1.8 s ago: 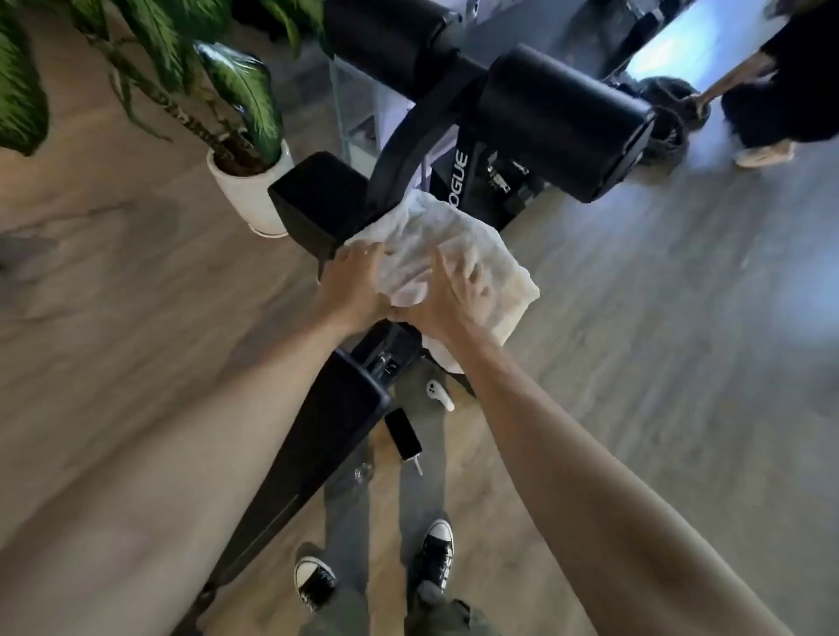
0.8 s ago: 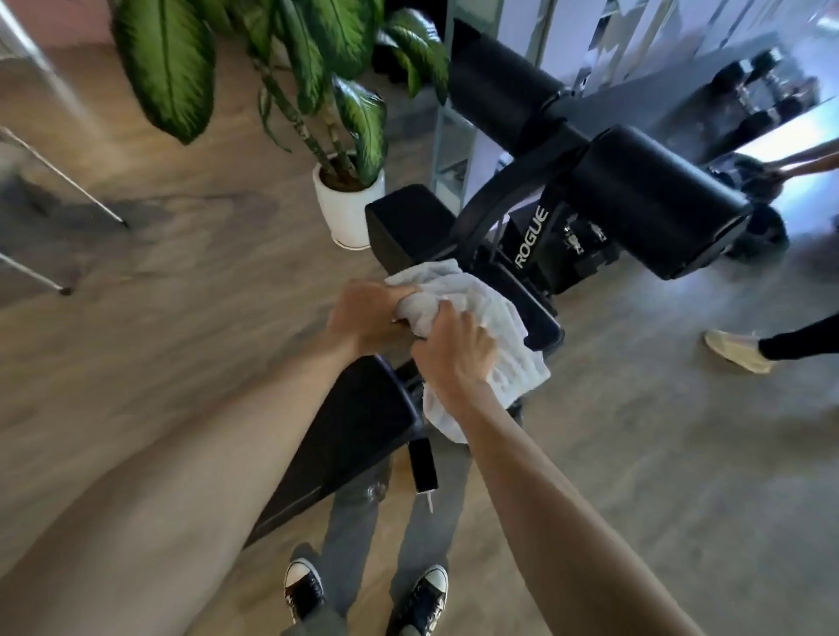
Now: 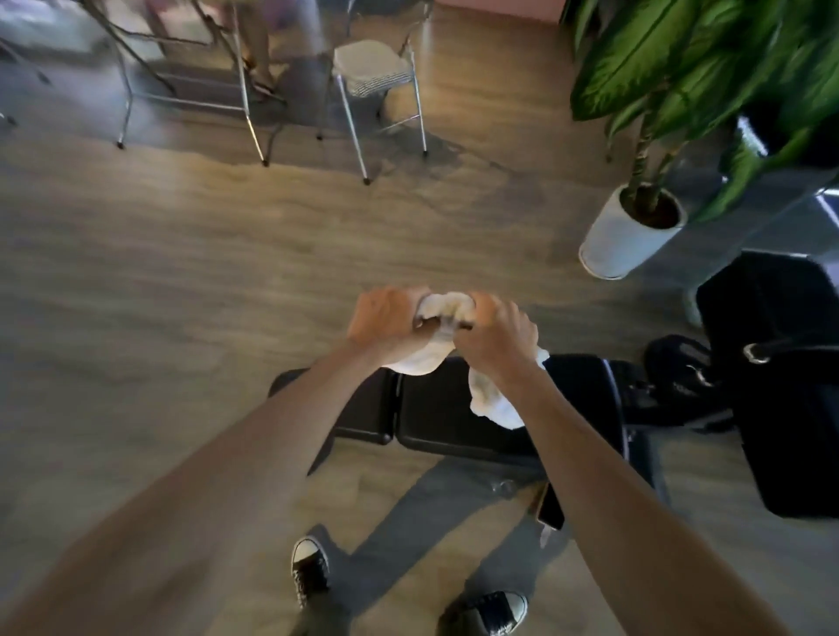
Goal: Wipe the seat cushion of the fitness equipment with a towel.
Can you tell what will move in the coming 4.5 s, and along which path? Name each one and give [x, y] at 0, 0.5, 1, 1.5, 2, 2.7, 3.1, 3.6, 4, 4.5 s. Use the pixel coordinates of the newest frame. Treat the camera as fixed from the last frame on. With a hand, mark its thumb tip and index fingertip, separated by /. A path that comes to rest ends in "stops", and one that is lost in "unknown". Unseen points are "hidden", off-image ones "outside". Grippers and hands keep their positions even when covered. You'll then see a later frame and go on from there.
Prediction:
white towel: [452, 344] [306, 350] [307, 399] [305, 378] [330, 410] [359, 388] [362, 393] [393, 376] [415, 416] [443, 367]
left hand: [434, 321]/[430, 316] [290, 339]/[290, 332] [287, 434]/[286, 407] [292, 402]/[289, 367] [319, 444]/[310, 411] [352, 422]/[347, 388] [359, 427]/[346, 396] [390, 405]/[380, 374] [407, 459]/[399, 416] [437, 386]/[430, 353]
right hand: [456, 323]/[463, 315] [317, 343]/[312, 333] [313, 435]/[301, 410] [307, 396]/[293, 373] [337, 441]/[322, 417] [371, 420]/[353, 393] [372, 425]/[359, 402] [398, 402]/[386, 378] [425, 465]/[409, 419] [446, 383]/[434, 355]

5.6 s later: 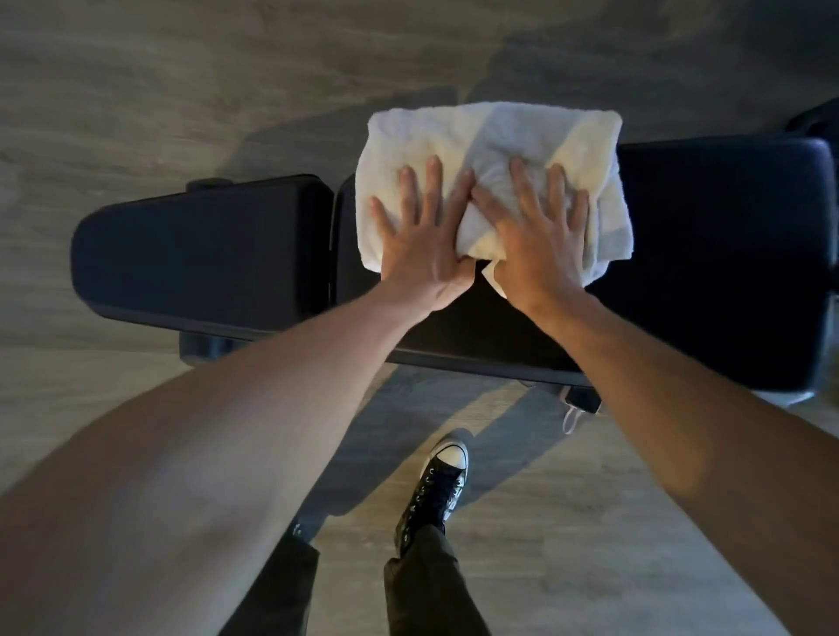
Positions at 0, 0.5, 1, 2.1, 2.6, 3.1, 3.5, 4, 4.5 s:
white towel: [493, 191] [500, 217] [486, 311] [583, 266] [575, 325] [704, 170] [681, 260] [690, 298] [806, 184]
left hand: [472, 260]/[462, 172] [476, 297]/[470, 219] [476, 385]/[457, 314] [564, 341]/[556, 265] [556, 397]/[550, 322] [672, 222]/[669, 146] [628, 337]/[644, 264] [666, 363]/[658, 295] [788, 241]/[798, 157]
right hand: [494, 256]/[479, 179] [507, 296]/[491, 223] [498, 400]/[479, 316] [583, 351]/[578, 273] [583, 407]/[577, 330] [699, 217]/[690, 156] [663, 347]/[678, 272] [669, 365]/[687, 306] [799, 237]/[818, 166]

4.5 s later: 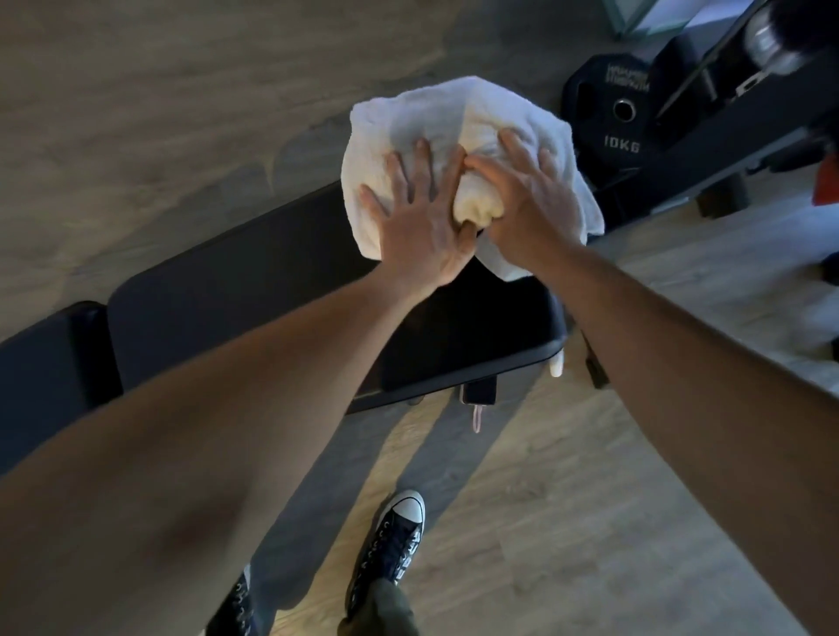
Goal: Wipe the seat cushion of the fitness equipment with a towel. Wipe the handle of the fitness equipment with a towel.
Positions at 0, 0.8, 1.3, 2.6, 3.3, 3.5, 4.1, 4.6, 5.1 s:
white towel: [467, 170] [447, 285] [297, 331] [229, 369] [119, 317] outside hidden hidden hidden
left hand: [477, 220]/[450, 151] [440, 351]/[425, 296] [301, 426]/[267, 353] [248, 458]/[202, 390] [74, 327]/[58, 250] outside unknown
right hand: [490, 213]/[470, 153] [456, 365]/[440, 298] [322, 405]/[279, 352] [269, 442]/[213, 389] [165, 325]/[107, 237] unknown

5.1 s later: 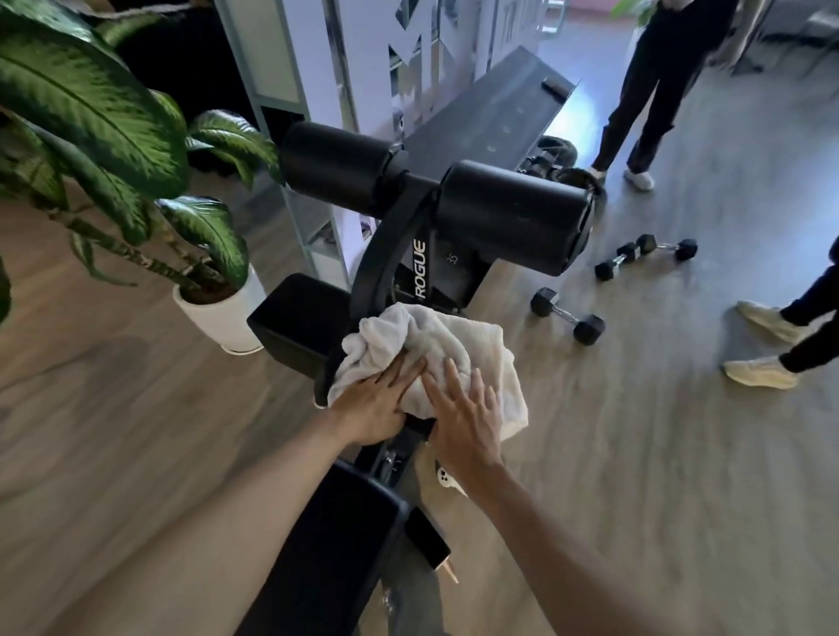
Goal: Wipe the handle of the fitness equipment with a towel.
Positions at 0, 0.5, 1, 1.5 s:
left hand: [398, 404]/[417, 356] [433, 368]/[438, 334] [439, 356]/[437, 318] [445, 319]/[436, 327]
right hand: [444, 422]/[427, 369] [449, 371]/[457, 339] [441, 361]/[458, 327] [439, 349]/[437, 340]

